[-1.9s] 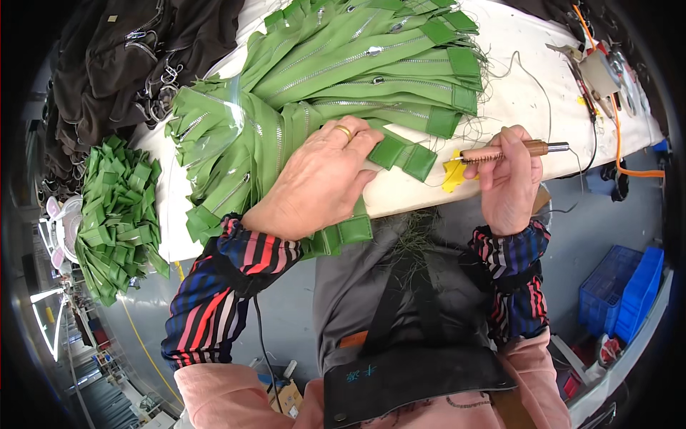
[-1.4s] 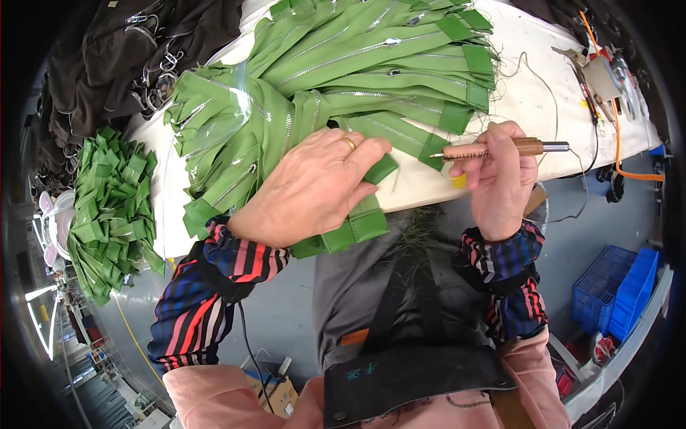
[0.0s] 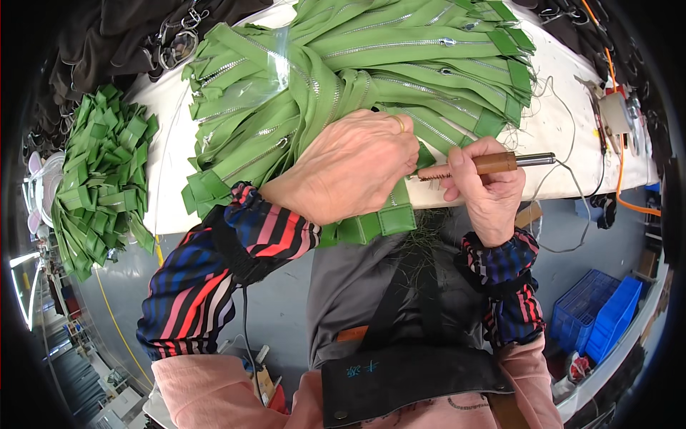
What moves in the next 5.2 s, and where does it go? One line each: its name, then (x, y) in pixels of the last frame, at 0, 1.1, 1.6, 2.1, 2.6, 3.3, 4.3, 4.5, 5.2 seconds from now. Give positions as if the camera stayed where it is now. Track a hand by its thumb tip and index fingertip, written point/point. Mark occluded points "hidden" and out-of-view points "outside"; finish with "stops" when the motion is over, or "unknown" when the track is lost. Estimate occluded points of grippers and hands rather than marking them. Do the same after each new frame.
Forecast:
wooden-handled soldering iron: (485, 165) (513, 163) (531, 159) (504, 163) (501, 160) (501, 161) (600, 180) (592, 128) (471, 60)
tied bundle of green zippers: (343, 91) (346, 89) (358, 84) (354, 86) (353, 85) (353, 86) (356, 70) (362, 75) (360, 80)
left hand: (403, 167)/(399, 162) (406, 173)/(404, 165) (435, 163)/(436, 149) (432, 142)/(423, 139) (436, 142)/(425, 139) (433, 140)/(423, 138) (372, 145)/(398, 118) (386, 146)/(399, 130) (408, 168)/(408, 167)
right hand: (448, 155)/(451, 162) (505, 142)/(494, 150) (533, 139)/(519, 143) (479, 143)/(477, 153) (472, 147)/(469, 155) (471, 146)/(471, 156) (605, 170)/(595, 154) (552, 117)/(574, 84) (451, 99)/(456, 39)

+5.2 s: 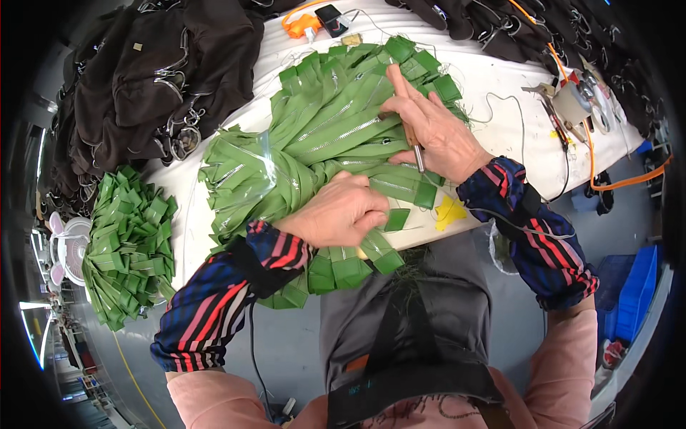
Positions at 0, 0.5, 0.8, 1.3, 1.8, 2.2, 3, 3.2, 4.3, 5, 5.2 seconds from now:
wooden-handled soldering iron: (407, 120) (518, 239) (507, 208) (483, 194) (484, 217) (483, 212) (492, 200) (520, 179) (465, 185) stops
left hand: (375, 221)/(375, 220) (392, 228)/(394, 214) (402, 224)/(402, 214) (399, 207)/(394, 207) (386, 206)/(384, 206) (381, 206)/(379, 207) (520, 334)/(540, 290) (461, 285)/(469, 265) (400, 206)/(394, 205) stops
right hand: (400, 157)/(389, 109) (515, 233)/(501, 213) (515, 196)/(490, 175) (485, 172)/(470, 186) (484, 200)/(472, 209) (464, 199)/(457, 204) (475, 183)/(466, 182) (522, 164)/(501, 169) (446, 173)/(443, 188) (439, 177)/(440, 192) (440, 178)/(440, 193)

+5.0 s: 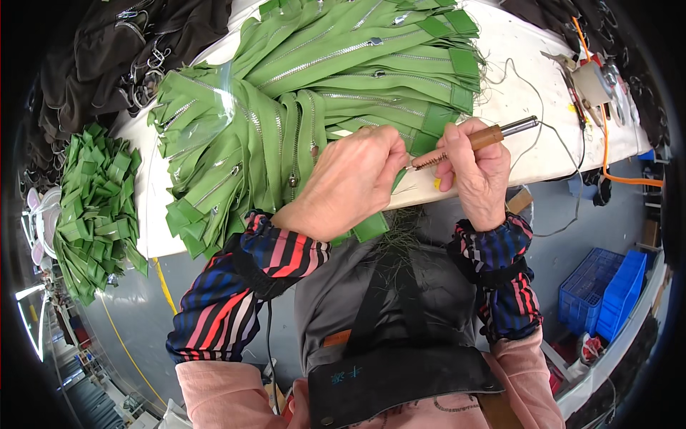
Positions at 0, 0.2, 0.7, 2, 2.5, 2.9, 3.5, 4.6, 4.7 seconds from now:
wooden-handled soldering iron: (473, 143) (473, 143) hidden (463, 166) (460, 166) (460, 165) (475, 164) (521, 140) (520, 140)
tied bundle of green zippers: (300, 102) (301, 101) (300, 101) (300, 105) (299, 103) (298, 103) (300, 102) (314, 95) (310, 95)
left hand: (399, 157)/(391, 154) (400, 156)/(392, 154) (400, 156)/(392, 155) (379, 179)/(377, 172) (380, 176)/(378, 171) (379, 176)/(378, 172) (381, 215)/(374, 213) (409, 175)/(426, 161) (411, 161)/(417, 152)

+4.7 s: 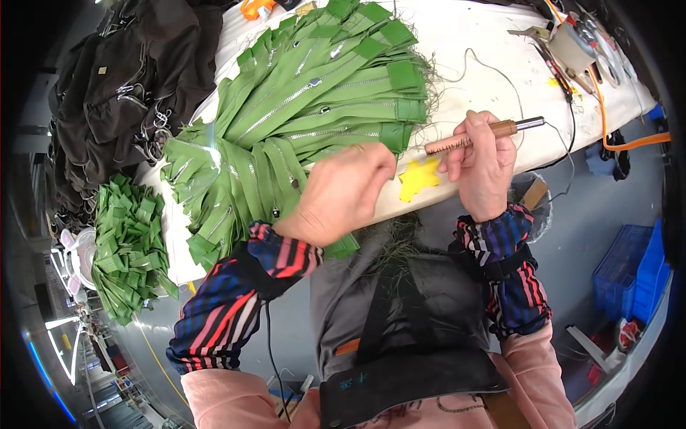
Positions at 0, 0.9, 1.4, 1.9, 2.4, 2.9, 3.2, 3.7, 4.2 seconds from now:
wooden-handled soldering iron: (482, 134) (449, 143) (447, 143) (486, 137) (483, 133) (478, 140) (449, 149) (443, 150) (441, 151)
left hand: (380, 178)/(384, 169) (378, 158)/(375, 161) (375, 157)/(375, 160) (359, 181)/(366, 148) (370, 196)/(380, 177) (379, 192)/(375, 186) (374, 182)/(370, 181) stops
right hand: (472, 116)/(458, 133) (418, 138)/(422, 151) (420, 137)/(421, 149) (479, 117)/(467, 130) (476, 113)/(464, 128) (467, 120)/(454, 136) (422, 139)/(424, 153) (412, 146)/(415, 158) (410, 149)/(415, 158)

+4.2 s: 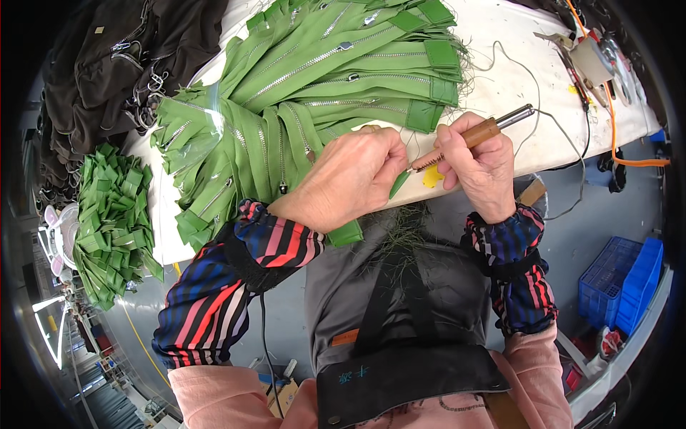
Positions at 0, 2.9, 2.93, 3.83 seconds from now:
wooden-handled soldering iron: (471, 138) (468, 150) (467, 151) (502, 136)
left hand: (396, 161)/(390, 160) (387, 166)/(383, 167) (388, 166)/(383, 167) (372, 202)/(382, 198)
right hand: (438, 133)/(441, 142) (437, 143)/(435, 154) (437, 143)/(435, 154) (494, 113)/(478, 128)

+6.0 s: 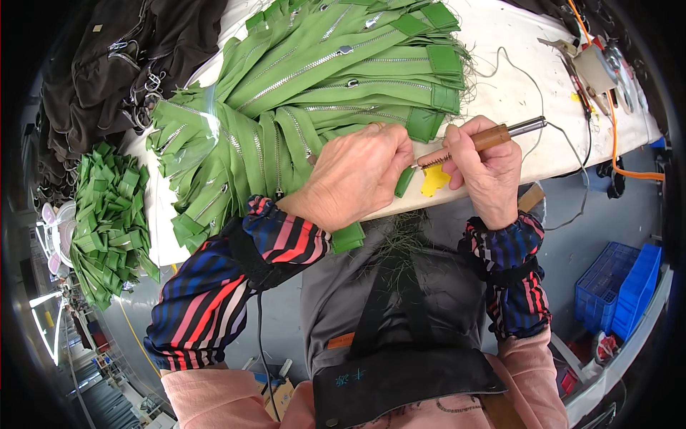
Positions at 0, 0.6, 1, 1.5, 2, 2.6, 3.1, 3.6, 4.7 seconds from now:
wooden-handled soldering iron: (478, 143) (508, 138) (514, 138) (504, 87) (523, 137) (517, 141) (510, 141) (514, 148) (488, 150)
left hand: (403, 160)/(396, 155) (410, 242)/(398, 239) (346, 199)/(340, 183) (329, 200)/(342, 172) (338, 179)/(370, 142) (374, 152)/(390, 124) (399, 191)/(411, 168) (422, 170)/(419, 162) (419, 152)/(407, 152)
right hand: (447, 131)/(449, 145) (505, 116)/(488, 127) (515, 116)/(498, 128) (519, 70)/(489, 67) (531, 122)/(507, 121) (528, 129)/(508, 129) (519, 125)/(497, 129) (520, 129)/(496, 136) (462, 133)/(462, 151)

